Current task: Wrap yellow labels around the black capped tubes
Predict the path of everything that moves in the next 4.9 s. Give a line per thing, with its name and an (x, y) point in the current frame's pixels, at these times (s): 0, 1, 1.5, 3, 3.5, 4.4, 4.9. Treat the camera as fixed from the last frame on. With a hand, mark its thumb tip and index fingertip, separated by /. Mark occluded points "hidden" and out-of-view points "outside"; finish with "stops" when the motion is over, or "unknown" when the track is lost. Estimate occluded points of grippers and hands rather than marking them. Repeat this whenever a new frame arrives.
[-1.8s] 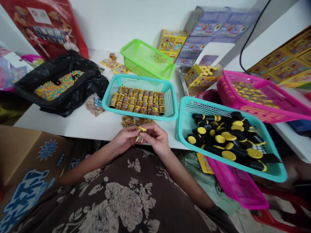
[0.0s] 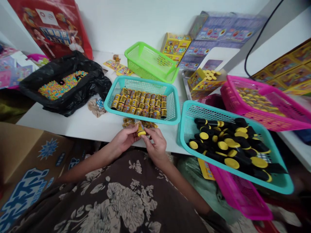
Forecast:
black tube with yellow cap: (141, 131) (139, 133) (140, 134) (148, 134) hidden hidden hidden
yellow printed label: (140, 128) (139, 131) (140, 132) (149, 134) hidden hidden hidden
left hand: (139, 126)/(139, 126) (139, 128)/(139, 129) (141, 131)/(141, 132) (151, 138)/(147, 133) (158, 113)/(151, 116) unknown
right hand: (143, 135)/(143, 128) (142, 136)/(140, 129) (144, 136)/(140, 133) (155, 131)/(149, 126) (155, 132)/(153, 132) (151, 133)/(150, 133) (149, 133)/(148, 133)

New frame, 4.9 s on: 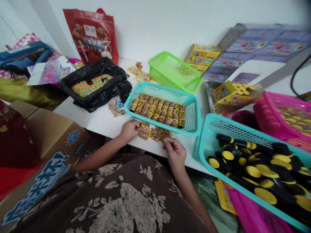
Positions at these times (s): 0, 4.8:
left hand: (143, 129)/(139, 130) (133, 147)/(136, 138)

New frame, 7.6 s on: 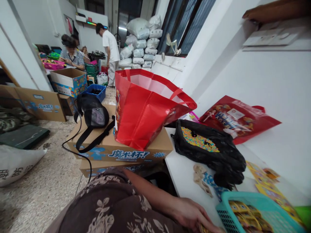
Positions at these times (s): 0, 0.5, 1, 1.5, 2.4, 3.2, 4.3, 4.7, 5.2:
yellow printed label: (204, 229) outside (219, 231) (230, 229) outside outside outside outside hidden
left hand: outside (223, 231)/(216, 226) (226, 226)/(214, 224) (230, 230)/(226, 223) (231, 232)/outside outside outside/(225, 229) outside outside

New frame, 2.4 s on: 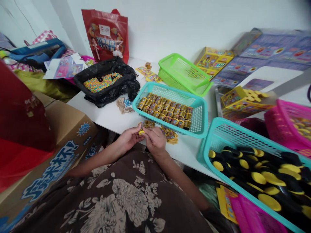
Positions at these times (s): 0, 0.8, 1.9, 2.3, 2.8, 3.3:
black tube with yellow cap: (141, 131) (142, 131) (144, 133) (171, 108) hidden hidden
yellow printed label: (141, 128) (142, 128) (143, 131) (169, 110) hidden hidden
right hand: (144, 134)/(141, 129) (145, 133)/(142, 129) (141, 135)/(142, 129) (168, 109)/(168, 106) (168, 104)/(167, 102) (149, 133)/(148, 129)

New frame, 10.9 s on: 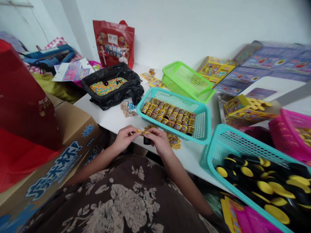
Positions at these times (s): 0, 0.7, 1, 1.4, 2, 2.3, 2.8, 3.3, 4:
black tube with yellow cap: (147, 138) (148, 133) (147, 133) (145, 132) (144, 133) (143, 133) (144, 135) (145, 133) (145, 133)
yellow printed label: (141, 131) (141, 138) (140, 137) (141, 139) (141, 136) (139, 138) (139, 139) (140, 139) (141, 137)
left hand: (141, 134)/(140, 134) (144, 141)/(142, 139) (144, 140)/(143, 139) (144, 139)/(143, 135) (145, 139)/(141, 134) (142, 134)/(141, 130) (142, 131)/(139, 133) stops
right hand: (144, 133)/(145, 136) (148, 130)/(149, 129) (146, 131)/(147, 129) (144, 132)/(146, 129) (144, 132)/(144, 132) (143, 135)/(141, 131) (142, 137)/(141, 135) (149, 133)/(147, 132) (144, 136)/(147, 131)

